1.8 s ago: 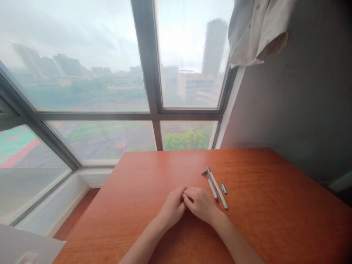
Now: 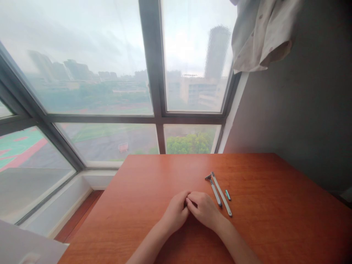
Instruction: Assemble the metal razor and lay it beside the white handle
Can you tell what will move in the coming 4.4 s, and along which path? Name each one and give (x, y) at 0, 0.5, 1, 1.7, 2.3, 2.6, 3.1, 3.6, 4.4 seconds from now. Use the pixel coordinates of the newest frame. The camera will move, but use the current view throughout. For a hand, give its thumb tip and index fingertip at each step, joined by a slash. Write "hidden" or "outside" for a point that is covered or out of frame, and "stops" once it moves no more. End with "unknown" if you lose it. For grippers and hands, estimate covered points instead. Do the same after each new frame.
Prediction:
right hand: (188, 200)/(189, 208) (188, 200)/(188, 207) (188, 201)/(188, 207) (188, 200)/(188, 207) (187, 200)/(187, 207) (187, 200)/(187, 207) (187, 201)/(187, 207) (224, 180)/(223, 183) (224, 190)/(223, 190)

